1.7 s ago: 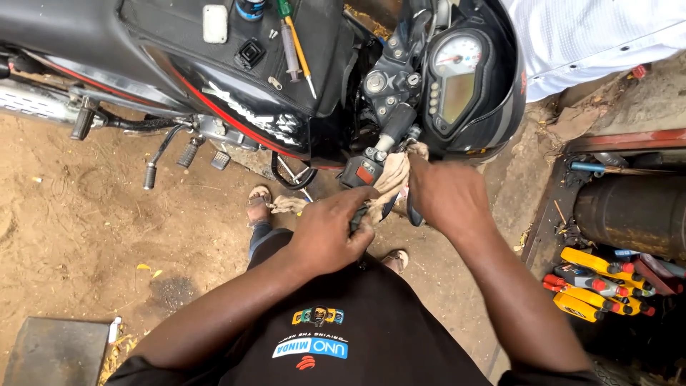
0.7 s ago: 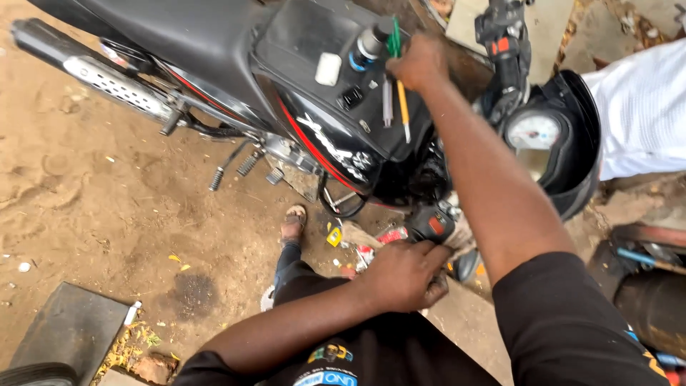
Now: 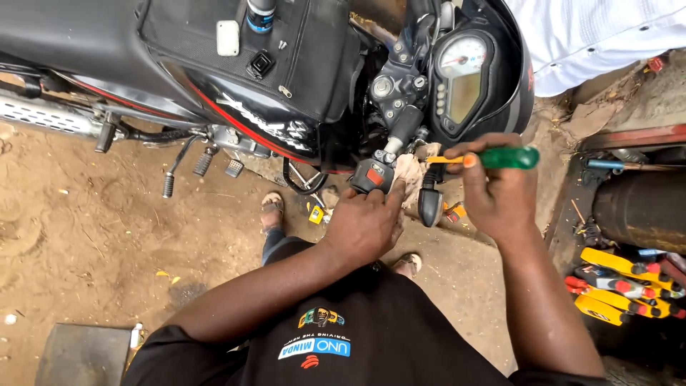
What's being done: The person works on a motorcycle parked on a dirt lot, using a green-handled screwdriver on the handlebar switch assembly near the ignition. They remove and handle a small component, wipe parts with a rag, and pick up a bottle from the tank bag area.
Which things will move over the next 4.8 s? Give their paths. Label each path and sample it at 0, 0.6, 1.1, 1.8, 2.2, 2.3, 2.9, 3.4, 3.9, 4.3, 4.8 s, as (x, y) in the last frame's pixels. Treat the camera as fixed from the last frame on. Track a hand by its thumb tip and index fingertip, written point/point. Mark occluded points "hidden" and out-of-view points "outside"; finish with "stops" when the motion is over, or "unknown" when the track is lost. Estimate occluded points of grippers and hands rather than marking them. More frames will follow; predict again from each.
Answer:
green-handled screwdriver: (479, 159) (489, 139) (444, 214) (484, 195) (478, 205) (480, 200) (440, 172) (504, 157) (576, 151) (561, 213) (533, 197)
beige rag: (409, 174) (406, 174) (412, 166) (413, 161) (410, 163) (410, 165) (413, 165) (415, 167) (426, 186) (414, 175) (421, 164)
left hand: (399, 218)/(401, 181) (392, 215)/(395, 188) (392, 215)/(397, 186) (398, 213)/(407, 181) (403, 214)/(407, 182) (403, 215)/(407, 182) (402, 221)/(409, 187) (404, 222)/(409, 188) (413, 235)/(427, 215) (400, 217)/(412, 197) (410, 201)/(413, 175)
right hand: (467, 152)/(473, 144) (470, 141)/(458, 146) (430, 213)/(437, 202) (468, 184)/(461, 180) (475, 196)/(461, 192) (481, 189)/(465, 188) (429, 157)/(436, 156) (506, 136)/(487, 151) (561, 146)/(538, 148) (580, 206)/(553, 214) (542, 189)/(514, 187)

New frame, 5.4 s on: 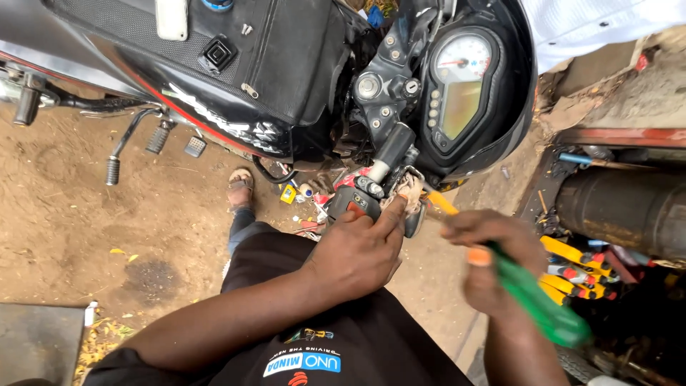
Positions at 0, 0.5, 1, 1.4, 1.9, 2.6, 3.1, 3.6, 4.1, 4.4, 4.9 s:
green-handled screwdriver: (493, 257) (438, 244) (467, 181) (476, 206) (477, 232) (469, 265) (452, 257) (434, 205) (478, 176) (525, 240) (482, 249)
left hand: (395, 256)/(398, 217) (396, 251)/(390, 228) (395, 246)/(396, 216) (391, 253)/(395, 218) (389, 245)/(401, 212) (391, 240)/(402, 212) (390, 236)/(399, 210) (382, 232)/(385, 210) (386, 238)/(389, 228) (401, 246)/(404, 226) (397, 240)/(396, 220)
right hand: (464, 235)/(461, 228) (425, 224)/(427, 223) (435, 183)/(439, 188) (468, 188)/(452, 199) (476, 219)/(460, 220) (453, 261)/(439, 259) (444, 246)/(439, 245) (410, 209)/(412, 204) (442, 183)/(432, 178) (492, 219)/(473, 224) (472, 239)/(455, 237)

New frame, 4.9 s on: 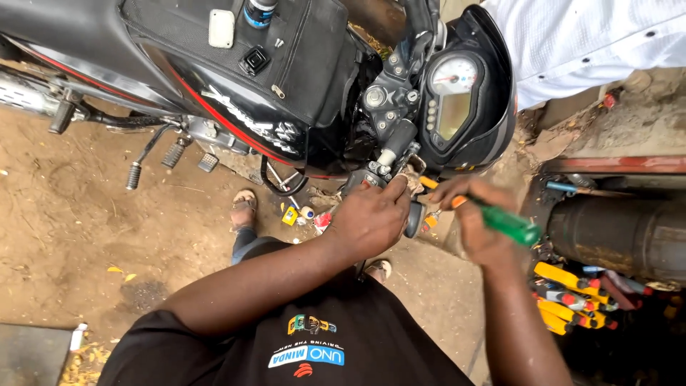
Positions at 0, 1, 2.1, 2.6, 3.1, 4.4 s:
green-handled screwdriver: (477, 207) (475, 156) (438, 226) (489, 172) (463, 216) (517, 282)
beige rag: (411, 180) (411, 178) (407, 176) (400, 182) (390, 174) (350, 187)
left hand: (402, 213)/(400, 195) (399, 215)/(398, 200) (403, 214)/(403, 198) (397, 218)/(398, 204) (404, 210)/(411, 188) (396, 157)/(394, 156)
right hand: (468, 197)/(454, 201) (447, 158)/(438, 169) (417, 220)/(429, 211) (467, 166)/(458, 179) (462, 198)/(446, 200) (516, 267)/(496, 268)

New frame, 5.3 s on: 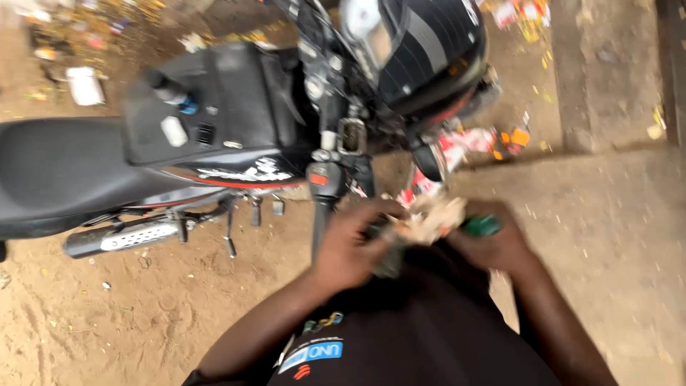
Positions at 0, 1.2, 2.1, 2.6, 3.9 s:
green-handled screwdriver: (477, 226) hidden (436, 207) (232, 84) (109, 165)
beige rag: (431, 219) hidden (267, 267) (267, 267) hidden
dark green cloth: (388, 255) (338, 236) (379, 259) (288, 314) (201, 289)
small grey bottle with blue label: (171, 92) (171, 92) (171, 92) (171, 92) (248, 213)
left hand: (403, 239)/(404, 224) (346, 224)/(342, 217) (399, 272)/(381, 243) (257, 289)/(267, 282) (207, 268)/(156, 224)

